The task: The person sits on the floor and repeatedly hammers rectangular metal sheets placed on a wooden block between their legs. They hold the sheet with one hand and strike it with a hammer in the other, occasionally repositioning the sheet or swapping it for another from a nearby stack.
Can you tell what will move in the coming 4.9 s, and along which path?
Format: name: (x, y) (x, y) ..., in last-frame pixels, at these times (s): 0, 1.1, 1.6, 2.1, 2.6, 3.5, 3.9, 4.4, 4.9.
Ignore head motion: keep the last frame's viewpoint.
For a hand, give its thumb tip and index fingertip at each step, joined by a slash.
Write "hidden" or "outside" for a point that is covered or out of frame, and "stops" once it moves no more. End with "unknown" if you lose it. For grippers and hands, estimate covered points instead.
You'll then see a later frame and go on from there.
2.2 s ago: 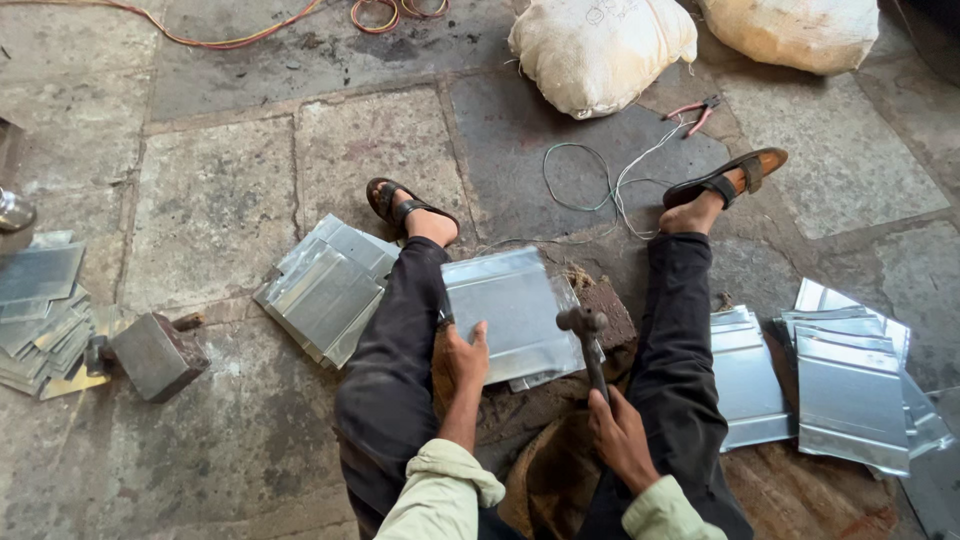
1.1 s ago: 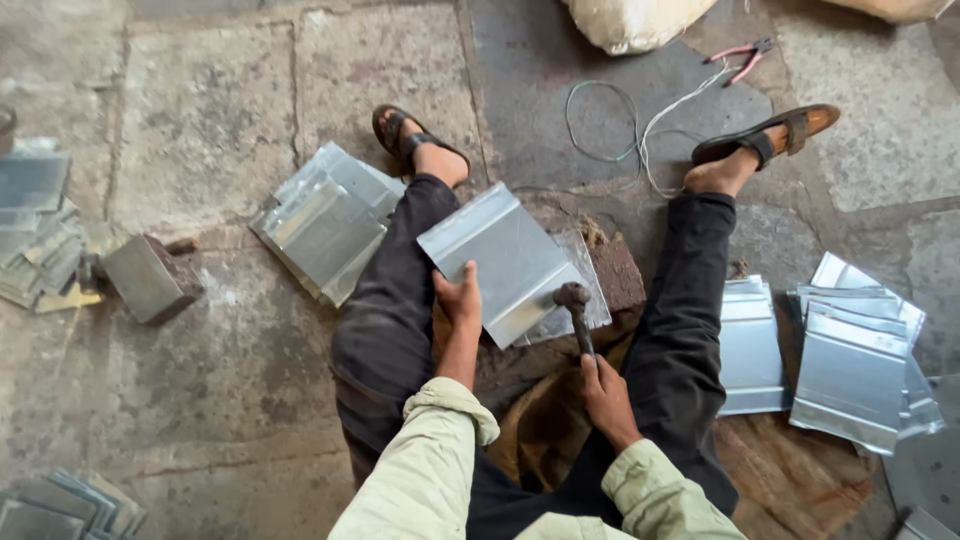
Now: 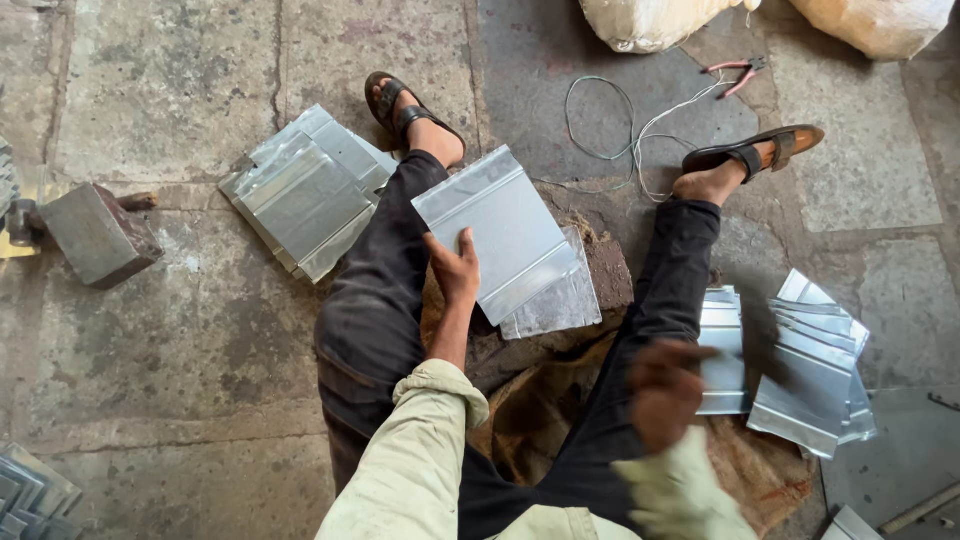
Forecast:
ball-peen hammer: (735, 360) (861, 405) (660, 291) (562, 326) (768, 503) (581, 333) (749, 500) (664, 405) (595, 336)
creased rectangular metal sheet: (497, 234) (504, 241) (500, 235) (499, 232) (501, 241) (515, 238) stops
left hand: (469, 229)/(424, 229) (472, 236)/(435, 233) (468, 231)/(430, 226) (466, 229)/(429, 227) (467, 235)/(433, 233) (476, 227)/(445, 223) stops
right hand: (706, 375)/(677, 364) (844, 423)/(760, 402) (664, 380)/(650, 380) (584, 369)/(576, 383) (674, 387)/(660, 370) (585, 389)/(574, 406) (686, 418)/(661, 400) (614, 421)/(591, 419) (591, 380)/(581, 393)

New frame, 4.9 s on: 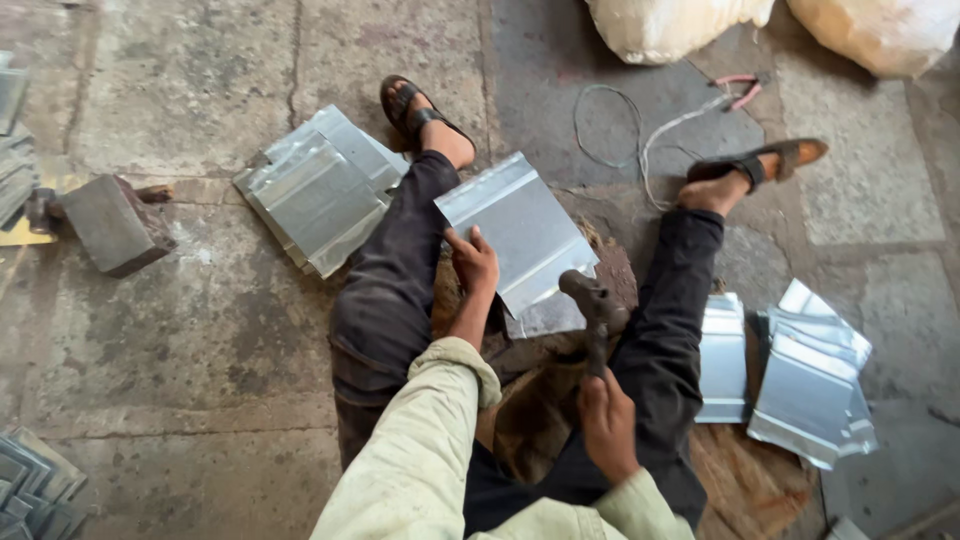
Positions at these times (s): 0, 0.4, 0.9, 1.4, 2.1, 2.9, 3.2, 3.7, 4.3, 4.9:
ball-peen hammer: (597, 334) (564, 330) (587, 326) (589, 327) (582, 321) (667, 281) (670, 295) (778, 347) (779, 328) (759, 273)
creased rectangular metal sheet: (516, 234) (501, 238) (501, 271) (494, 276) (493, 271) (494, 276) (494, 278) (496, 283) (496, 290) (497, 294)
left hand: (475, 229)/(447, 226) (462, 243)/(430, 244) (474, 318)/(454, 306) (466, 269)/(424, 254) (463, 262)/(420, 252) (470, 270)/(419, 253) (473, 285)/(418, 258) (473, 287)/(420, 258) (472, 292)/(419, 261) (472, 297)/(418, 266)
right hand: (592, 377)/(582, 390) (575, 365)/(576, 377) (592, 360)/(586, 379) (593, 363)/(582, 384) (593, 354)/(591, 363) (665, 341)/(638, 355) (641, 347)/(619, 353) (710, 378)/(672, 355) (717, 358)/(680, 342) (701, 327)/(666, 319)

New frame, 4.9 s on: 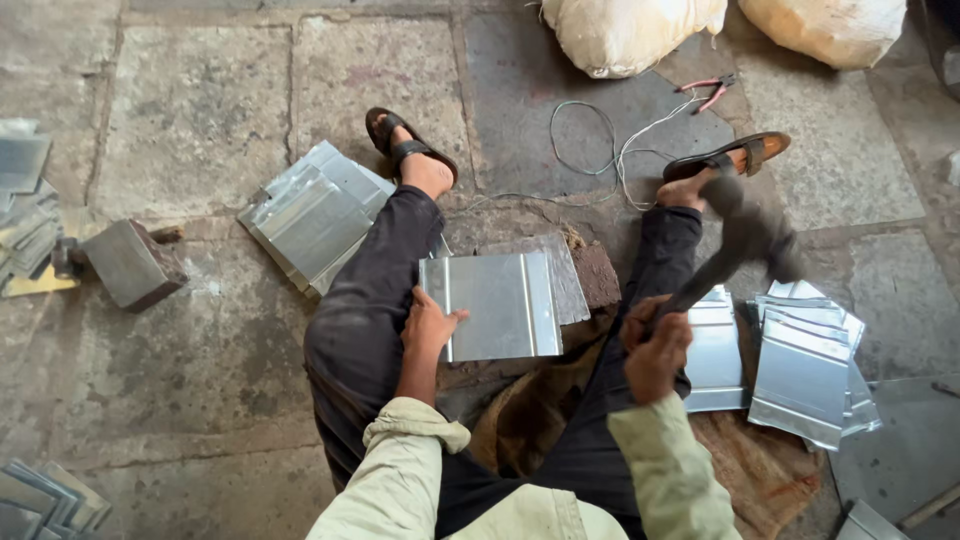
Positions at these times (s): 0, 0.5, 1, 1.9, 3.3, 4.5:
ball-peen hammer: (725, 260) (620, 261) (622, 284) (592, 311) (610, 305) (618, 305)
creased rectangular metal sheet: (490, 306) (490, 292) (485, 276) (487, 262) (489, 259) (481, 276)
left hand: (467, 310)/(414, 286) (464, 295)/(413, 282) (458, 285)/(417, 276) (442, 272)/(430, 267) (452, 288)/(434, 280) (439, 292)/(410, 273)
right hand: (677, 315)/(645, 312) (614, 310)/(598, 328) (618, 331)/(607, 352) (608, 355)/(591, 376) (619, 352)/(596, 366) (628, 362)/(617, 387)

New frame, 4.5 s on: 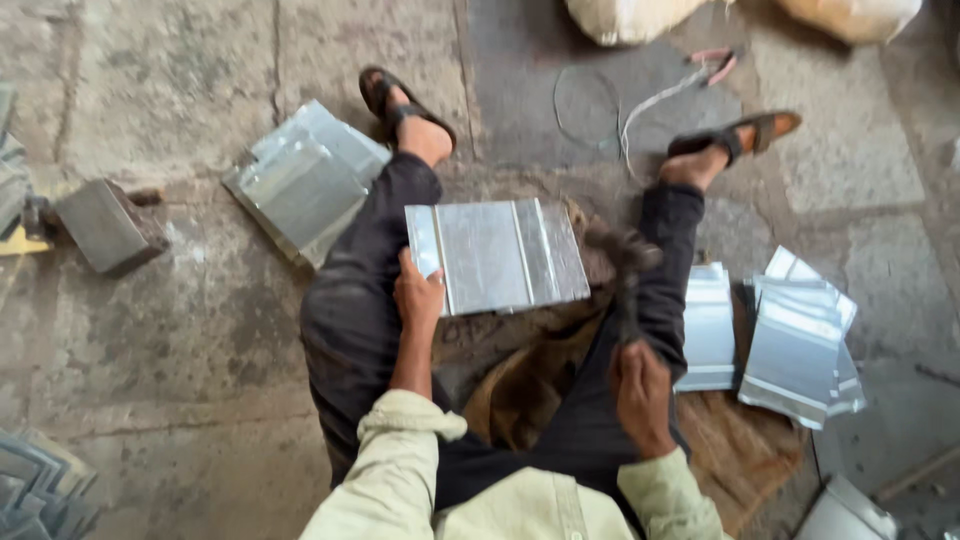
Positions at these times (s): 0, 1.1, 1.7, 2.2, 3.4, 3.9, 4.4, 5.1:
ball-peen hammer: (626, 291) (623, 281) (643, 267) (612, 266) (586, 256) (589, 268) (605, 295) (627, 297)
creased rectangular metal sheet: (483, 256) (485, 257) (486, 264) (487, 267) (493, 273) (494, 269) (525, 225) (512, 215)
left hand: (439, 271)/(410, 251) (440, 269)/(412, 245) (441, 274)/(410, 253) (441, 280)/(414, 254) (446, 286)/(422, 265) (440, 280)/(424, 265) (472, 256)/(452, 248) (496, 229)/(459, 214)
right hand: (634, 348)/(621, 373) (629, 329)/(610, 344) (621, 311)/(607, 321) (600, 303)/(594, 315) (593, 303)/(588, 318) (604, 311)/(590, 335) (613, 339)/(597, 360) (621, 326)/(628, 300)

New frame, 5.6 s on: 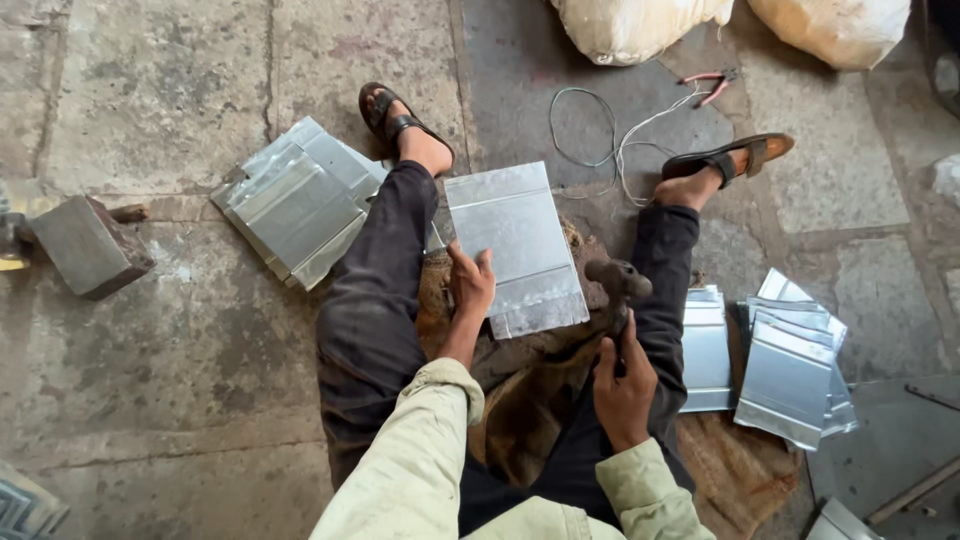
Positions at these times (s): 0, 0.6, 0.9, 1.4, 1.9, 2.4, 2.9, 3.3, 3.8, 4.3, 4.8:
ball-peen hammer: (619, 307) (562, 312) (547, 315) (543, 325) (528, 338) (550, 328) (555, 329) (563, 328) (551, 330) stops
creased rectangular metal sheet: (511, 240) (513, 244) (511, 244) (508, 250) (504, 251) (393, 204) (188, 480) (233, 479) stops
creased rectangular metal sheet: (297, 216) (297, 216) (297, 216) (297, 216) (297, 216) (297, 216) (297, 216) (297, 216) (297, 216) (293, 229) (175, 410)
left hand: (486, 251)/(457, 239) (480, 252)/(456, 239) (478, 255)/(458, 240) (472, 253)/(450, 241) (469, 260)/(447, 249) (378, 233)/(356, 227) (118, 508)/(74, 517) (225, 394)/(198, 401) (316, 287)/(315, 266) (307, 304)/(310, 290) (184, 437)/(182, 433)
right hand: (605, 345)/(626, 315) (565, 342)/(576, 313) (548, 343)/(559, 313) (543, 356)/(552, 325) (532, 362)/(538, 336) (551, 337)/(541, 351) (554, 337)/(543, 351) (561, 338)/(557, 356) (543, 334)/(542, 358) (548, 336)/(547, 360) (536, 337)/(535, 350)

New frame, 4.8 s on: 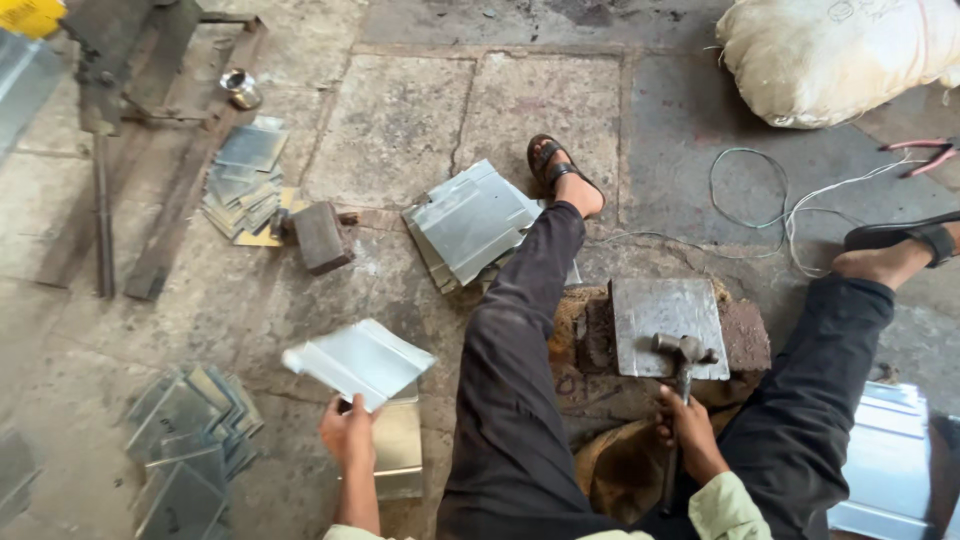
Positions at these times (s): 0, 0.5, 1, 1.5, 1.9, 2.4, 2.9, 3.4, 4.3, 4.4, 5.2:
ball-peen hammer: (684, 381) (693, 391) (702, 451) (720, 397) (758, 395) (730, 379) (706, 377) (730, 369) outside (856, 496) (698, 359)
creased rectangular metal sheet: (360, 364) (492, 296) (719, 356) (641, 296) (650, 303) (642, 309) (650, 320) (609, 299) stops
left hand: (359, 391)/(358, 389) (494, 312)/(488, 304) (660, 366)/(670, 359) (626, 347)/(621, 351) (653, 388)/(652, 385) (672, 396)/(681, 380) (602, 302)/(579, 287) (560, 282)/(549, 280) (559, 284)/(547, 259) (558, 284)/(545, 260) (557, 289)/(547, 268)
right hand: (666, 389)/(663, 403) (696, 396)/(687, 400) (696, 425)/(693, 415) (711, 417)/(711, 405) (728, 419)/(743, 400) (703, 413)/(738, 384) (692, 414)/(716, 396) (718, 410)/(709, 411) (895, 508)/(865, 444) (758, 423)/(752, 405) (714, 403)/(713, 413)

